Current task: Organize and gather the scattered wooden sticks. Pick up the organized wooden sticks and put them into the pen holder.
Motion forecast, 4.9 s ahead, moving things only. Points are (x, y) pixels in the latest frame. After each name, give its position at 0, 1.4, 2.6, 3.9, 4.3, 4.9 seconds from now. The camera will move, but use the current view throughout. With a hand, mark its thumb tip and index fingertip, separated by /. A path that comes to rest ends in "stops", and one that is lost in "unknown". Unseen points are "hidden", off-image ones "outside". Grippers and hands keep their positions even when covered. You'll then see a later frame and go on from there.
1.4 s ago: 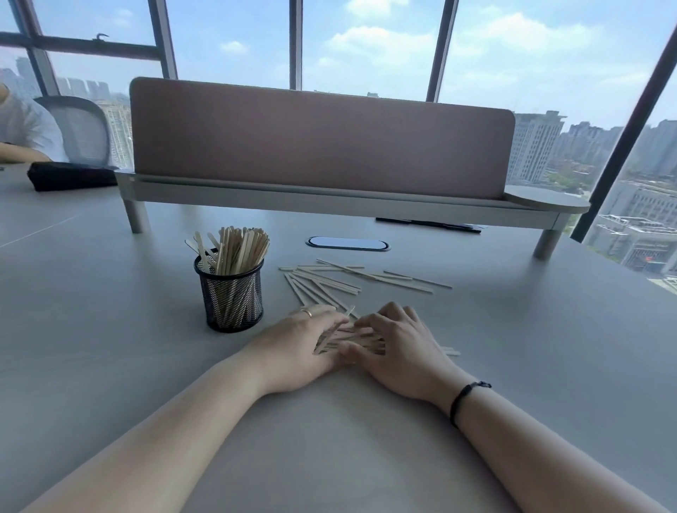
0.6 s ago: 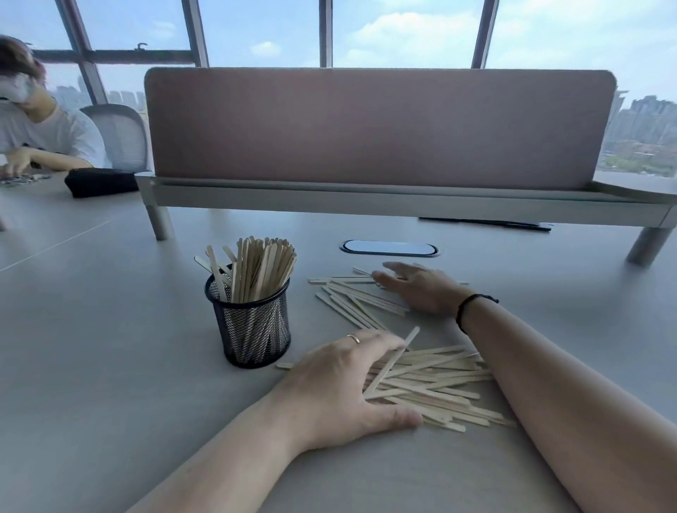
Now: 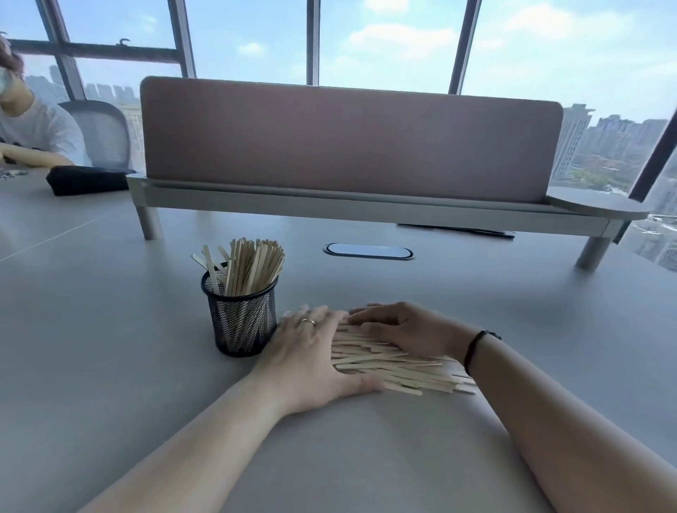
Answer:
bunch of wooden sticks: (386, 358) (388, 375) (394, 347) (372, 347) (375, 342) (384, 334)
left hand: (384, 383)/(349, 309) (388, 388)/(368, 364) (379, 362)/(340, 347) (330, 340)/(322, 334) (334, 340)/(323, 336) (346, 335)/(317, 338)
right hand: (360, 330)/(347, 324) (386, 395)/(415, 366) (393, 367)/(426, 341) (397, 358)/(380, 325) (371, 378)/(388, 337) (431, 342)/(447, 348)

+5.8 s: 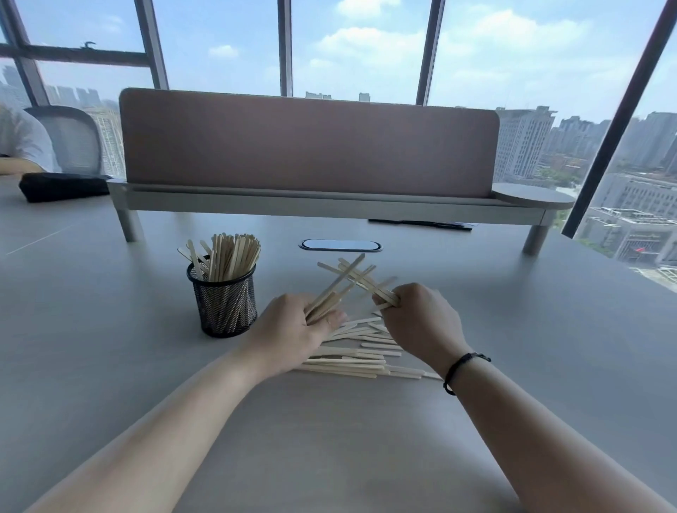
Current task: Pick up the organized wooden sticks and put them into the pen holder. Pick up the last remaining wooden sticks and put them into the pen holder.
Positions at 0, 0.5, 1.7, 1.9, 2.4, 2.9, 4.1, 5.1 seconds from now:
bunch of wooden sticks: (379, 289) (420, 257) (355, 331) (361, 323) (364, 327) (236, 200) hidden hidden
bunch of wooden sticks: (323, 299) (278, 268) (290, 323) (289, 316) (279, 323) (157, 282) (191, 229) hidden
left hand: (346, 312)/(305, 332) (311, 261)/(286, 303) (327, 277)/(304, 318) (329, 277)/(303, 314) (315, 276)/(281, 316) (148, 216)/(135, 270) (163, 169)/(179, 209) (360, 309)/(351, 266)
right hand: (391, 301)/(403, 319) (393, 250)/(415, 281) (336, 287)/(335, 323) (338, 283)/(342, 314) (338, 272)/(367, 314) (219, 142)/(237, 190) (318, 321)/(327, 319) (366, 352)/(386, 306)

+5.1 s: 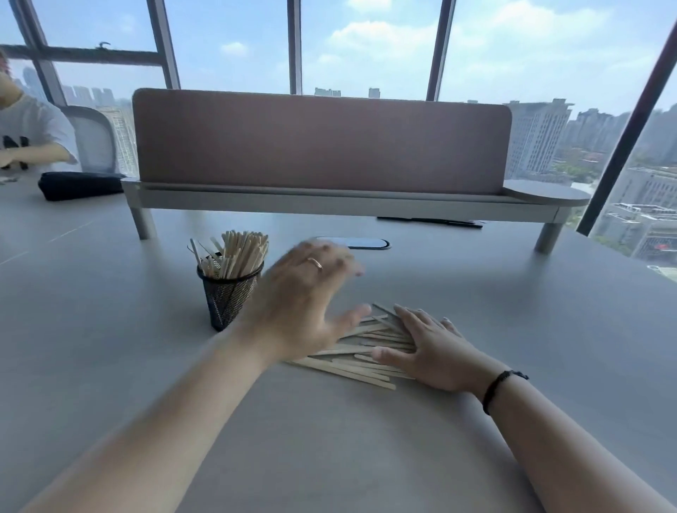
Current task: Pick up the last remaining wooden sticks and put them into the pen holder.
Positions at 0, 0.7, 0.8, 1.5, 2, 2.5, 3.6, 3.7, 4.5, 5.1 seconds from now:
bunch of wooden sticks: (365, 351) (362, 340) (362, 339) (362, 336) (357, 333) (390, 318) (347, 359) (348, 361) (331, 374) (363, 318)
bunch of wooden sticks: hidden hidden hidden hidden hidden (307, 275) (289, 264) (292, 266) (289, 263) (271, 265)
left hand: (367, 308)/(358, 265) (355, 347)/(357, 316) (355, 346)/(358, 321) (348, 335)/(347, 331) (350, 352)/(311, 331) (324, 279)/(288, 301) (309, 261)/(278, 297) (312, 264)/(280, 298) (309, 259)/(278, 299) (289, 245)/(270, 297)
right hand: (373, 350)/(394, 304) (361, 359)/(367, 308) (358, 354)/(366, 309) (359, 338)/(385, 341) (362, 341)/(408, 342) (371, 331)/(405, 328) (354, 371)/(379, 369) (355, 374)/(382, 372) (334, 372)/(352, 367) (358, 319)/(378, 333)

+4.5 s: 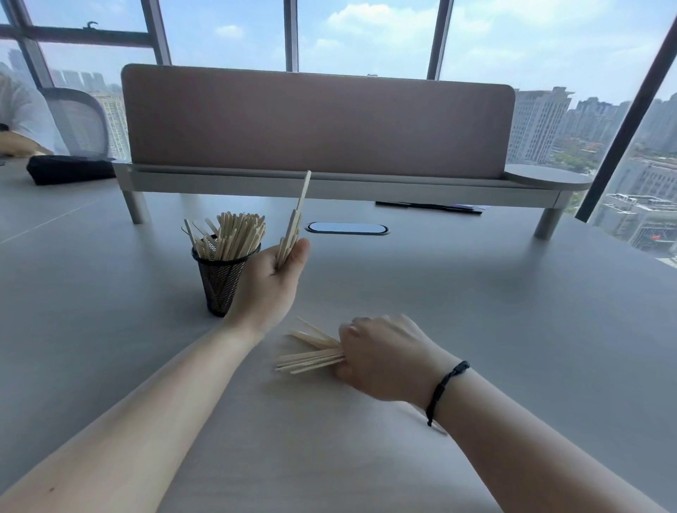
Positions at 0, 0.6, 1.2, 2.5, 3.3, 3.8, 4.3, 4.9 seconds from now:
bunch of wooden sticks: (330, 356) (363, 300) (405, 283) (407, 320) (199, 173) (207, 228) hidden hidden
bunch of wooden sticks: (288, 243) (268, 245) (287, 289) (281, 289) (149, 276) (157, 275) (147, 265) (236, 214)
left hand: (308, 239)/(276, 281) (288, 225)/(268, 278) (319, 249)/(290, 284) (316, 245)/(272, 273) (86, 208)/(127, 266) (119, 216)/(133, 265) (93, 200)/(128, 254) (236, 170)/(253, 190)
right hand: (333, 355)/(351, 349) (358, 302)/(378, 316) (371, 271)/(410, 291) (385, 253)/(430, 289) (230, 107)/(247, 140) (198, 113)/(199, 134) (309, 263)/(314, 251) (301, 304)/(315, 293)

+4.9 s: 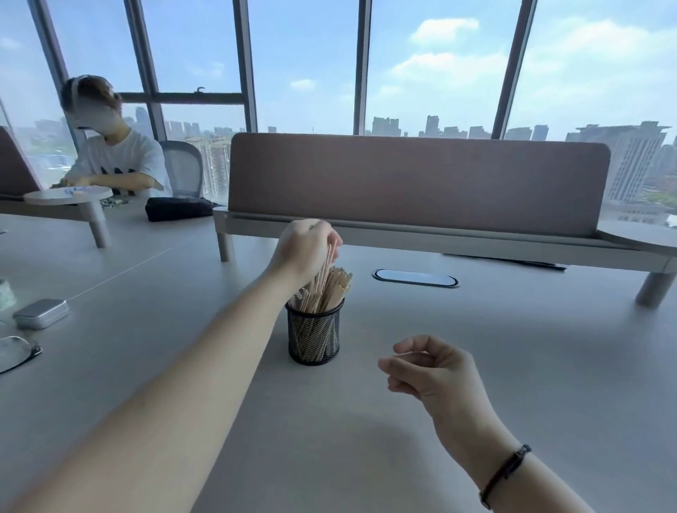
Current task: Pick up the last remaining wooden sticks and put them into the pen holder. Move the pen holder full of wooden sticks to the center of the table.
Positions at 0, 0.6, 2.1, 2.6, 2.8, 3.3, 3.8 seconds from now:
black mesh pen holder: (314, 331) (314, 331) (329, 343) (345, 359) (347, 362) (345, 323) (345, 278)
bunch of wooden sticks: (322, 270) (335, 285) hidden hidden hidden hidden hidden
left hand: (325, 231)/(339, 248) (348, 249)/(349, 267) (354, 336)/(321, 287) (352, 384)/(347, 340) (338, 388)/(349, 333) (363, 344)/(333, 314) (356, 292)/(336, 274)
right hand: (380, 367)/(394, 356) (381, 369)/(391, 363) (366, 375)/(370, 358) (359, 385)/(354, 349) (374, 363)/(378, 339) (350, 334)/(359, 317) (351, 288)/(356, 278)

